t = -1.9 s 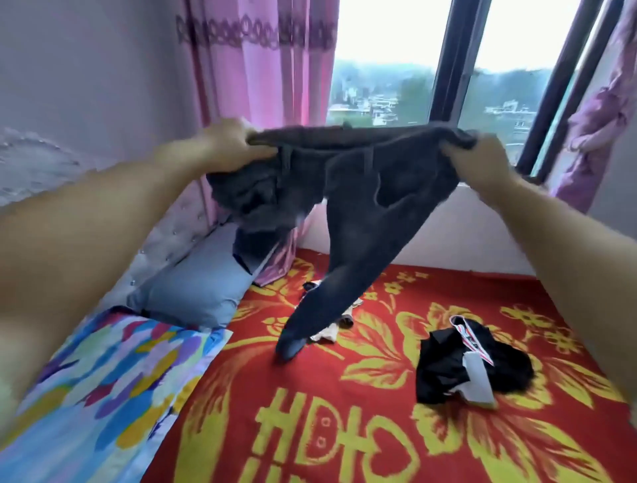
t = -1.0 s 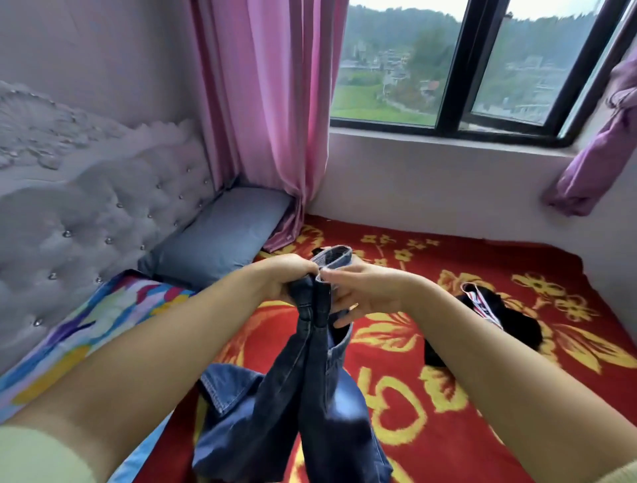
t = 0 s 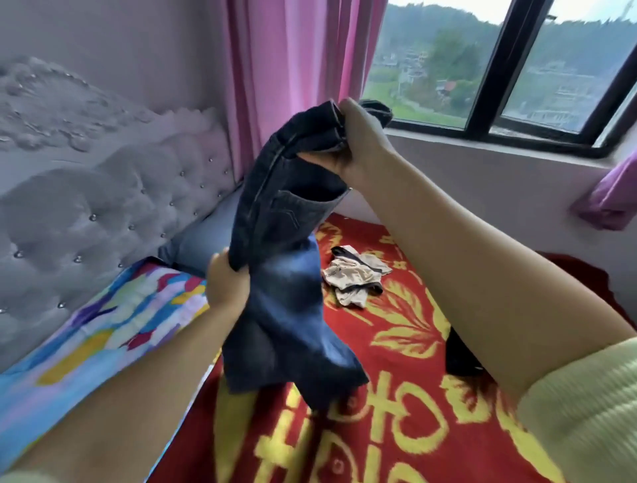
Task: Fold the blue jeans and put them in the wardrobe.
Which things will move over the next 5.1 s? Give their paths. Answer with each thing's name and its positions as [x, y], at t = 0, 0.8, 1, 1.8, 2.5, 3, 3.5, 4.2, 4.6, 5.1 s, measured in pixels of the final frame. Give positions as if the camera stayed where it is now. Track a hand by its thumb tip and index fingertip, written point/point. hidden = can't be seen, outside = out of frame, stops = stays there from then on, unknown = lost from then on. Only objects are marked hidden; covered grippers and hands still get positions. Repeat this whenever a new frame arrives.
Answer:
blue jeans: [284, 264] [320, 421] [328, 421] [391, 444] [408, 453] [383, 434] [352, 433] [325, 419] [300, 402] [273, 394]
left hand: [240, 262]/[238, 263] outside [367, 481]/[363, 474] outside/[435, 456] [398, 471]/[396, 442] [287, 391]/[292, 377] [264, 398]/[264, 390] [245, 357]/[246, 358] [226, 324]/[217, 337] [224, 354]/[230, 348]
right hand: [330, 115]/[317, 118] outside outside outside [445, 474]/[441, 440] [334, 406]/[337, 377] [342, 411]/[340, 408] [315, 385]/[319, 385] [304, 367]/[303, 366] [243, 351]/[248, 325]

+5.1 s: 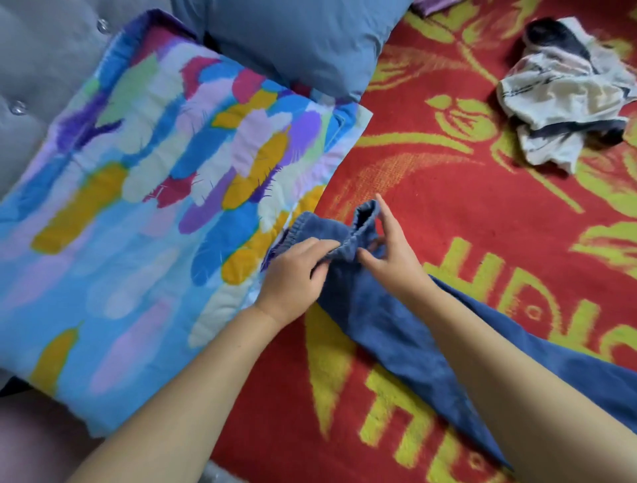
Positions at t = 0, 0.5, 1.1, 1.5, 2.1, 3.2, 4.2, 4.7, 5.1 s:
blue jeans: [428, 359] [389, 322] [394, 316] [380, 323] [473, 379] [617, 463] [623, 469] outside outside
left hand: [327, 259]/[334, 245] [292, 257]/[288, 261] [284, 238]/[277, 226] [262, 257]/[267, 250] [280, 251]/[263, 248] [450, 377]/[430, 329] [452, 349]/[446, 329] outside/[619, 417] [558, 455]/[551, 403]
right hand: [357, 249]/[368, 199] [322, 225]/[334, 219] [313, 194]/[310, 202] [301, 202]/[295, 211] [343, 334]/[351, 301] [495, 377]/[495, 381] [472, 394]/[471, 372] outside [597, 466]/[618, 437]

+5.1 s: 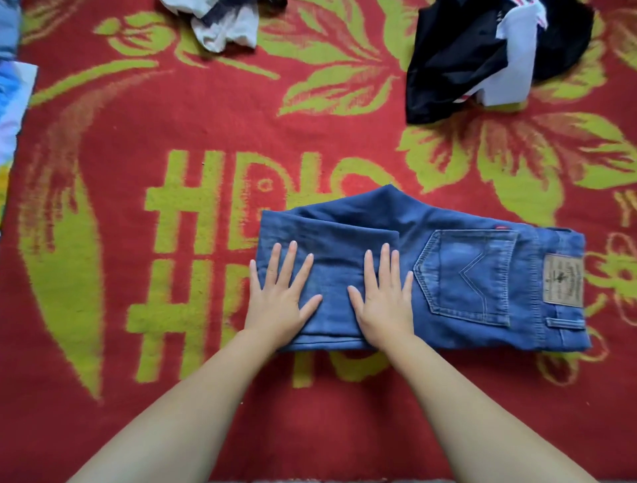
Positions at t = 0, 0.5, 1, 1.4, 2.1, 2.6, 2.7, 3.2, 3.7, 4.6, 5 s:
blue jeans: [418, 279] [417, 276] [517, 281] [513, 273] [496, 272] [511, 255] [526, 244] [313, 264] outside hidden hidden
left hand: [318, 294]/[305, 256] [281, 273]/[253, 256] [458, 229]/[471, 232] [520, 347]/[493, 292] [443, 338]/[473, 285] [458, 298]/[481, 264] [467, 283]/[495, 246] [250, 350]/[274, 266] outside unknown
right hand: [350, 286]/[369, 255] [353, 290]/[370, 258] [476, 231]/[455, 214] [564, 290]/[573, 277] [528, 366]/[514, 298] [559, 312]/[534, 286] [571, 308]/[550, 276] [430, 324]/[387, 276] outside unknown

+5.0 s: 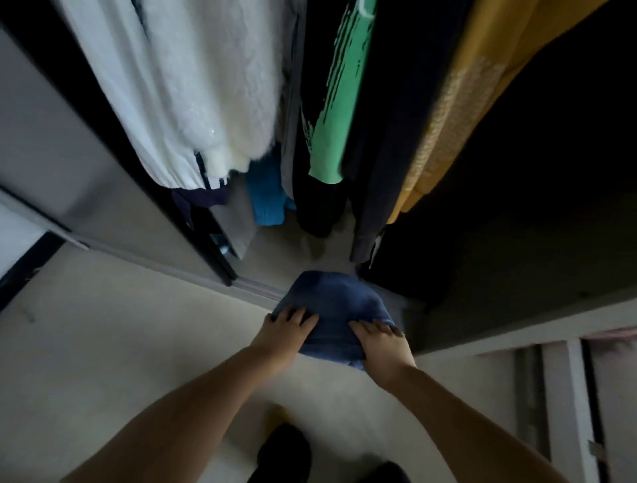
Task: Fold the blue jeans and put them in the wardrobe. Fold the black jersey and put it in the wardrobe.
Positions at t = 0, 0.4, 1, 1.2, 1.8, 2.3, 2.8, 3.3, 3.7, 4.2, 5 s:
blue jeans: [333, 315] [322, 267] [330, 255] [330, 255] [323, 259] [323, 259] [323, 259] hidden hidden hidden hidden
left hand: [294, 341]/[316, 304] [296, 276]/[311, 259] [312, 277]/[319, 261] [313, 277]/[320, 261] [297, 281]/[300, 262] [291, 314]/[297, 295] [505, 441]/[500, 406] outside outside outside outside
right hand: [356, 353]/[349, 316] [334, 285]/[333, 269] [338, 288]/[340, 280] [334, 281]/[336, 263] [313, 278]/[318, 261] [308, 317]/[326, 302] [533, 445]/[559, 441] outside outside unknown

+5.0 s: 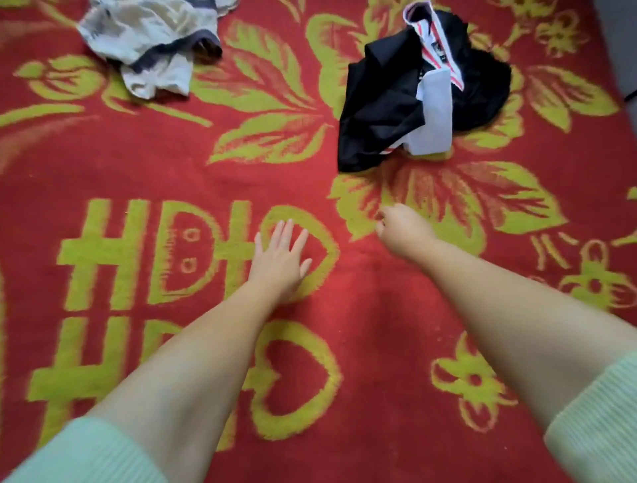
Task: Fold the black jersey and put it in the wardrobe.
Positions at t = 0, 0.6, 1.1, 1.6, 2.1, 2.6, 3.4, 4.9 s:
black jersey with white sleeves: [403, 95] [392, 118] [371, 187] [337, 351] [346, 366] [282, 449] outside outside
left hand: [309, 254]/[304, 224] [301, 261]/[297, 233] [300, 260]/[297, 232] [324, 358]/[330, 318] [321, 349]/[332, 339] [239, 404]/[246, 386] unknown
right hand: [378, 222]/[381, 219] [368, 151]/[366, 150] [310, 249]/[320, 254] [261, 455]/[277, 441] [333, 443]/[348, 447] [331, 410]/[348, 422] [186, 425]/[115, 197] unknown

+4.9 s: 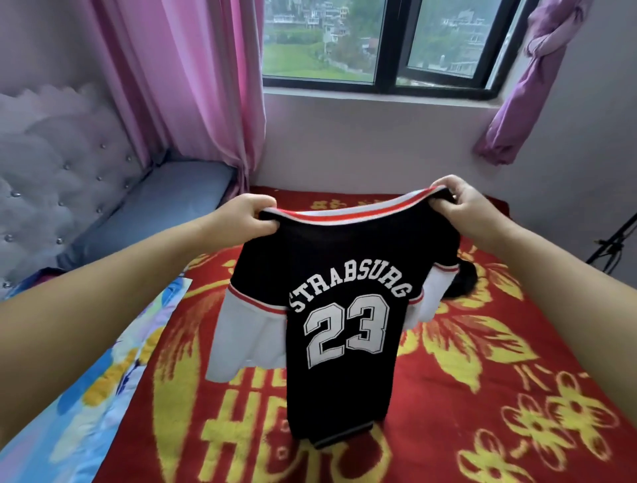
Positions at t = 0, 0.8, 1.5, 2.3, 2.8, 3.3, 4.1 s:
black jersey with white sleeves: [340, 314] [349, 329] [327, 227] [318, 371] [318, 373] [318, 368] [317, 365]
left hand: [278, 225]/[264, 226] [235, 247]/[255, 237] [226, 197]/[235, 195] [218, 452]/[221, 448] unknown
right hand: [428, 200]/[426, 196] [437, 238]/[445, 239] [437, 193]/[432, 191] [417, 430]/[408, 422] [423, 386]/[423, 385] [435, 399]/[433, 405] [366, 445]/[364, 417]

